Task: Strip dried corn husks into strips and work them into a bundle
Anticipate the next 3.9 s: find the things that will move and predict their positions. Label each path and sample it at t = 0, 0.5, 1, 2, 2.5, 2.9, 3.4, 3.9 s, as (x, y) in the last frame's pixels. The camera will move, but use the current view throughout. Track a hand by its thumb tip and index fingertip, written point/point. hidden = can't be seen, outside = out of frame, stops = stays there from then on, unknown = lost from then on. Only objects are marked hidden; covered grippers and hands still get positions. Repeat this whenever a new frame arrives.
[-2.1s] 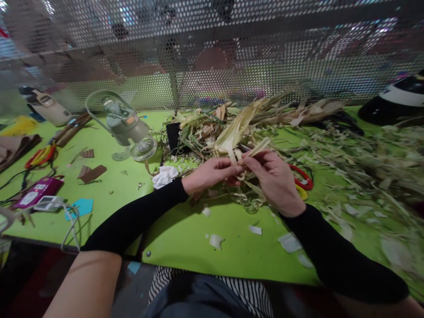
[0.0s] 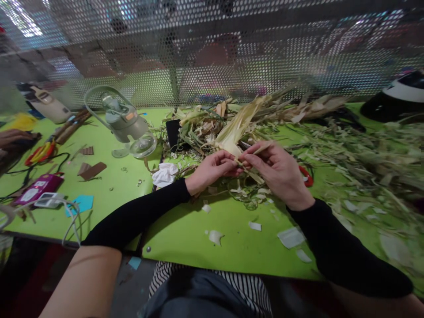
pale twisted corn husk strips: (240, 162) (240, 159) (237, 157) (240, 164) (241, 164) (240, 154) (244, 151) (245, 149)
right hand: (241, 155)/(247, 155) (245, 152)/(237, 151) (241, 157)/(237, 157) (242, 161)/(243, 165) (242, 160)/(238, 163) (242, 155)/(251, 148) (244, 147)/(247, 163) (243, 149)/(235, 154)

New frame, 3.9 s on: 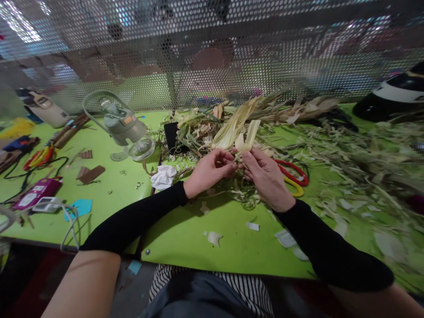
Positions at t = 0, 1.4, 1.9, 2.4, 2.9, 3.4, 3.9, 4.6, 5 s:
pale twisted corn husk strips: (241, 150) (243, 157) (240, 155) (238, 158) (243, 160) (243, 158) (239, 159) stops
left hand: (238, 164)/(231, 160) (247, 172)/(252, 162) (239, 157)/(242, 162) (233, 166)/(239, 169) (246, 149)/(246, 163) (250, 157)/(234, 169) (235, 174)/(235, 171) (252, 166)/(236, 171) (243, 155)/(236, 166)
right hand: (239, 151)/(232, 156) (247, 148)/(237, 154) (239, 153)/(239, 158) (241, 158)/(239, 159) (248, 149)/(250, 154) (246, 148)/(246, 153) (233, 156)/(240, 159) (241, 155)/(242, 163) (242, 150)/(244, 162)

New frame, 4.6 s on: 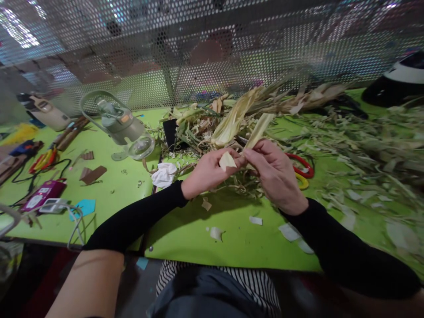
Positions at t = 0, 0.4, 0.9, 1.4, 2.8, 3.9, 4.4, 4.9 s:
pale twisted corn husk strips: (242, 155) (240, 155) (230, 150) (240, 152) (230, 148) (232, 158) (236, 161) (247, 176)
left hand: (253, 159)/(237, 165) (243, 148)/(237, 160) (228, 139)/(228, 148) (246, 159)/(238, 155) (246, 148)/(240, 147) (247, 168)/(236, 169) (250, 171)/(245, 180) (257, 176)/(246, 186)
right hand: (241, 148)/(242, 156) (242, 142)/(245, 155) (235, 152)/(239, 166) (237, 147)/(244, 157) (222, 164)/(230, 175) (233, 157)/(229, 151) (235, 156)/(233, 160) (235, 153)/(234, 161)

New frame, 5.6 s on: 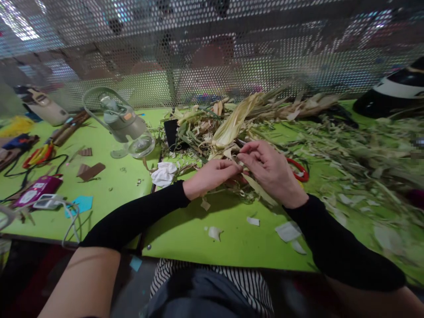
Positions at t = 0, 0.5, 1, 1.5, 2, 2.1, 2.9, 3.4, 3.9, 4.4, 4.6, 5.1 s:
pale twisted corn husk strips: (242, 172) (237, 157) (235, 155) (234, 153) (236, 155) (237, 155) (237, 155) (237, 159) (237, 162) (236, 161) (231, 155) (231, 157)
left hand: (247, 165)/(243, 177) (231, 159)/(241, 164) (231, 160)/(235, 156) (234, 157)/(229, 161) (233, 157)/(227, 161) (234, 157)/(228, 161) (243, 165)/(233, 164) (235, 163)/(231, 163) (235, 160)/(230, 168) (239, 163)/(235, 160) (233, 157)/(229, 158) (231, 159)/(229, 163)
right hand: (237, 154)/(241, 155) (242, 151)/(245, 153) (234, 155)/(236, 164) (231, 154)/(243, 169) (234, 153)/(244, 168) (234, 153)/(244, 168) (232, 153)/(242, 159) (236, 155)/(239, 159) (241, 147)/(227, 160) (252, 142)/(255, 146) (231, 159)/(242, 168) (232, 165)/(238, 177)

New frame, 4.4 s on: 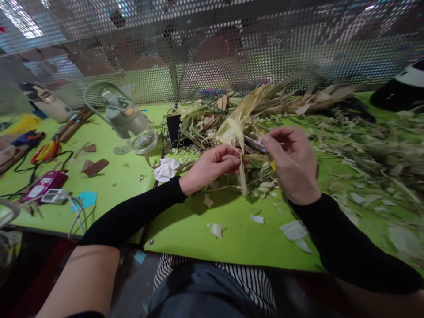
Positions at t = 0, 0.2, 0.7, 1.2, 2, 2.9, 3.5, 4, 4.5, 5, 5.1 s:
pale twisted corn husk strips: (241, 157) (235, 151) (236, 153) (234, 151) (236, 152) (240, 157) (240, 153) (236, 157) (243, 167) (240, 170) (240, 170)
left hand: (244, 159)/(240, 156) (237, 153)/(233, 154) (235, 155)/(233, 159) (237, 149)/(235, 153) (235, 158)/(232, 157) (238, 161)/(235, 158) (240, 160)/(234, 156) (237, 164)/(241, 163) (244, 173)/(241, 172) (244, 179)/(240, 179) (246, 182)/(240, 180)
right hand: (259, 137)/(261, 142) (235, 155)/(246, 164) (236, 161)/(243, 173) (234, 164)/(241, 177) (240, 155)/(241, 166) (242, 149)/(245, 153) (235, 150)/(238, 161) (236, 151)/(238, 155) (236, 152)/(242, 158) (231, 156)/(237, 161) (231, 155)/(236, 161)

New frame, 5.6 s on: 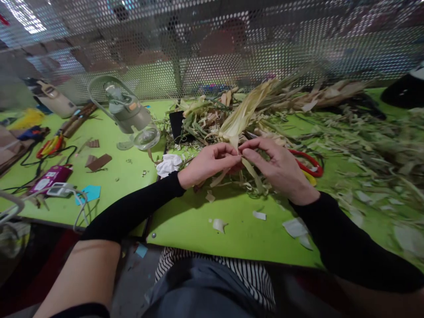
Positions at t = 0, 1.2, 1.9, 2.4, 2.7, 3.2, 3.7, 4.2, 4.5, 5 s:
pale twisted corn husk strips: (239, 156) (232, 152) (232, 147) (233, 148) (234, 148) (236, 148) (231, 148) (230, 147) (233, 147) (237, 150)
left hand: (242, 156)/(236, 157) (231, 146)/(228, 146) (238, 148)/(231, 140) (239, 149)/(230, 144) (237, 147)/(228, 146) (235, 149)/(230, 146) (232, 147)/(228, 144) (229, 147)/(232, 141) (232, 147)/(233, 142) (237, 153)/(236, 146)
right hand: (239, 149)/(239, 152) (233, 154)/(238, 152) (234, 156)/(231, 153) (235, 157)/(233, 154) (234, 156)/(233, 156) (240, 147)/(241, 147) (228, 170)/(217, 173) (228, 166)/(218, 167) (234, 158)/(228, 158) (237, 150)/(241, 145)

